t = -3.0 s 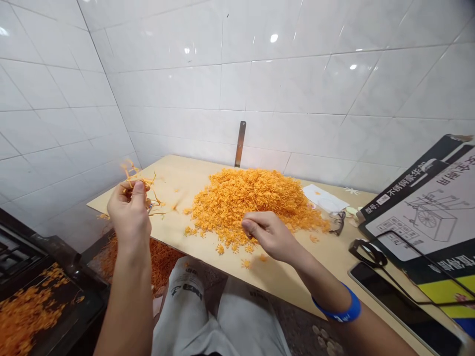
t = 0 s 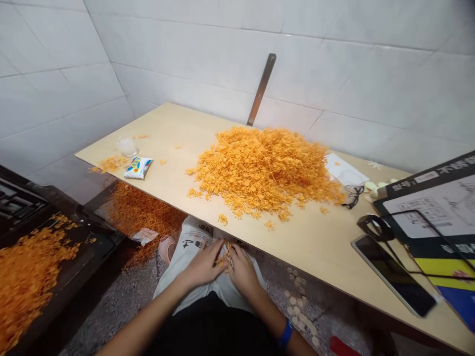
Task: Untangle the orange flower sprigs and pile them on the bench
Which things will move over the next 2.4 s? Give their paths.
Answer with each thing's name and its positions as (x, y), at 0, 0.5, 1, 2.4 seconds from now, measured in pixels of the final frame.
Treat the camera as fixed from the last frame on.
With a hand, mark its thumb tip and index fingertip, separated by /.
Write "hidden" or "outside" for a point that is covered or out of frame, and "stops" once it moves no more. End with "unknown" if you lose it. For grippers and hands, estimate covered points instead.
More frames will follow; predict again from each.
orange flower sprig: (226, 259) (199, 253) hidden hidden
left hand: (224, 260)/(226, 241) (193, 249)/(200, 247) (131, 201)/(129, 198) (241, 211)/(238, 187)
right hand: (230, 259)/(224, 243) (195, 283)/(195, 250) (201, 231)/(193, 230) (282, 160)/(277, 166)

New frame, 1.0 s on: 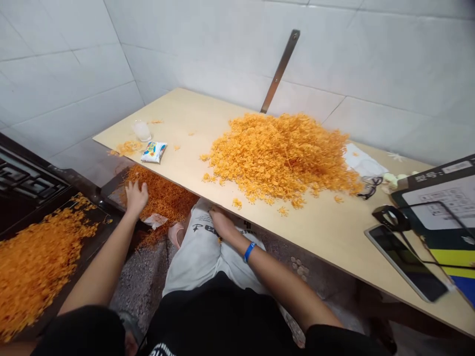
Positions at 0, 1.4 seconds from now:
left hand: (147, 186)/(144, 183) (255, 198)/(252, 175)
right hand: (213, 216)/(205, 215) (300, 147)/(294, 154)

